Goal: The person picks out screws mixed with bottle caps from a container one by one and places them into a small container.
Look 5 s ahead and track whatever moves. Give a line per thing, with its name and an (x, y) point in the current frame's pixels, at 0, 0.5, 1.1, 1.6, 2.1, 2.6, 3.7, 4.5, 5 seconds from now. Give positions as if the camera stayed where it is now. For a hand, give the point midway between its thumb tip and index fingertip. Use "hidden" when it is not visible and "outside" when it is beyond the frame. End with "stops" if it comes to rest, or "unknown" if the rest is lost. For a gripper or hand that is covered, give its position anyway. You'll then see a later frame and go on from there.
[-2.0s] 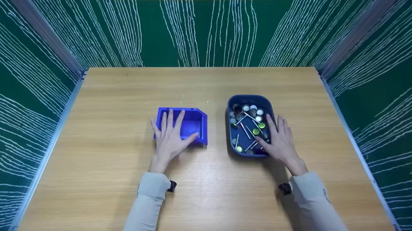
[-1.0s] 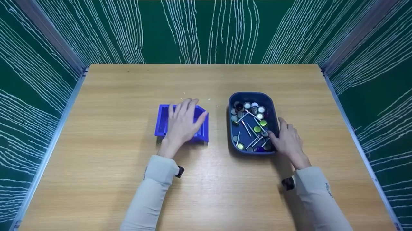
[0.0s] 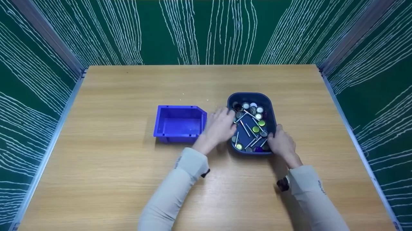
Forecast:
silver screw: (237, 139) hidden hidden hidden hidden (251, 134) (236, 116) (194, 109) (191, 126)
left hand: (243, 118) (252, 135) (253, 141) (252, 138) (253, 140) (254, 134) (240, 116) (202, 112) (193, 118)

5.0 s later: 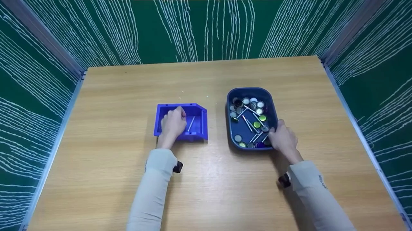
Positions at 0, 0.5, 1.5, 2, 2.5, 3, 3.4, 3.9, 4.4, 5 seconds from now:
left hand: (193, 115) (198, 113) (242, 108) (262, 123) (266, 130) (263, 132) (262, 133) (261, 134) (261, 134) (262, 129)

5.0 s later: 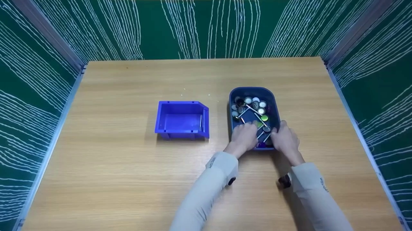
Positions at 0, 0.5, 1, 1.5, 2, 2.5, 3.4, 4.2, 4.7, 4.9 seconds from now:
silver screw: hidden (256, 119) (245, 106) (221, 97) (197, 98) (189, 112) (193, 126) stops
left hand: (263, 129) (260, 122) (251, 108) (228, 99) (205, 102) (194, 114) (200, 110) (230, 110) (254, 125) (258, 129)

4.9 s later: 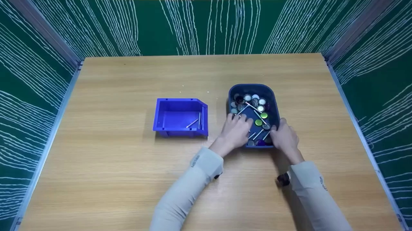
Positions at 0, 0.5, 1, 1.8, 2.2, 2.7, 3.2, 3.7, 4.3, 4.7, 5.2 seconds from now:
silver screw: (250, 136) hidden hidden hidden hidden (257, 132) (257, 131) (258, 124) (251, 115) (240, 106) (223, 97)
left hand: (257, 127) (259, 134) (257, 136) (256, 135) (258, 130) (260, 132) (259, 132) (262, 124) (258, 115) (245, 109) (230, 100)

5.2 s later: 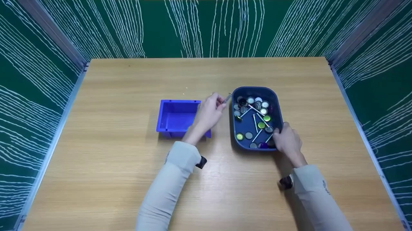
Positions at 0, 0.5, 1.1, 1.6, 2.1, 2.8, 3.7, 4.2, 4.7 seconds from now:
silver screw: (227, 99) (203, 99) (187, 109) (188, 123) (190, 124) stops
left hand: (233, 102) (209, 101) (192, 112) (190, 115) (204, 108) (246, 111) (265, 130) (264, 136) (264, 137)

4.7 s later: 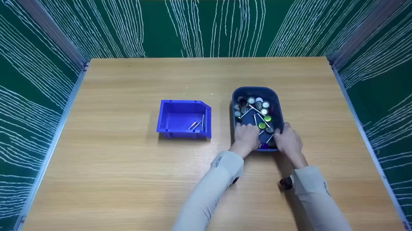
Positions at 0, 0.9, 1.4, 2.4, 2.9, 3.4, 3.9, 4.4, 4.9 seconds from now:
silver screw: (261, 133) (261, 132) (262, 128) (252, 114) (228, 102) (206, 102) (185, 112) (188, 122) (189, 122)
left hand: (264, 137) (264, 137) (264, 130) (259, 117) (236, 107) (213, 108) (190, 117) (192, 116) (212, 106)

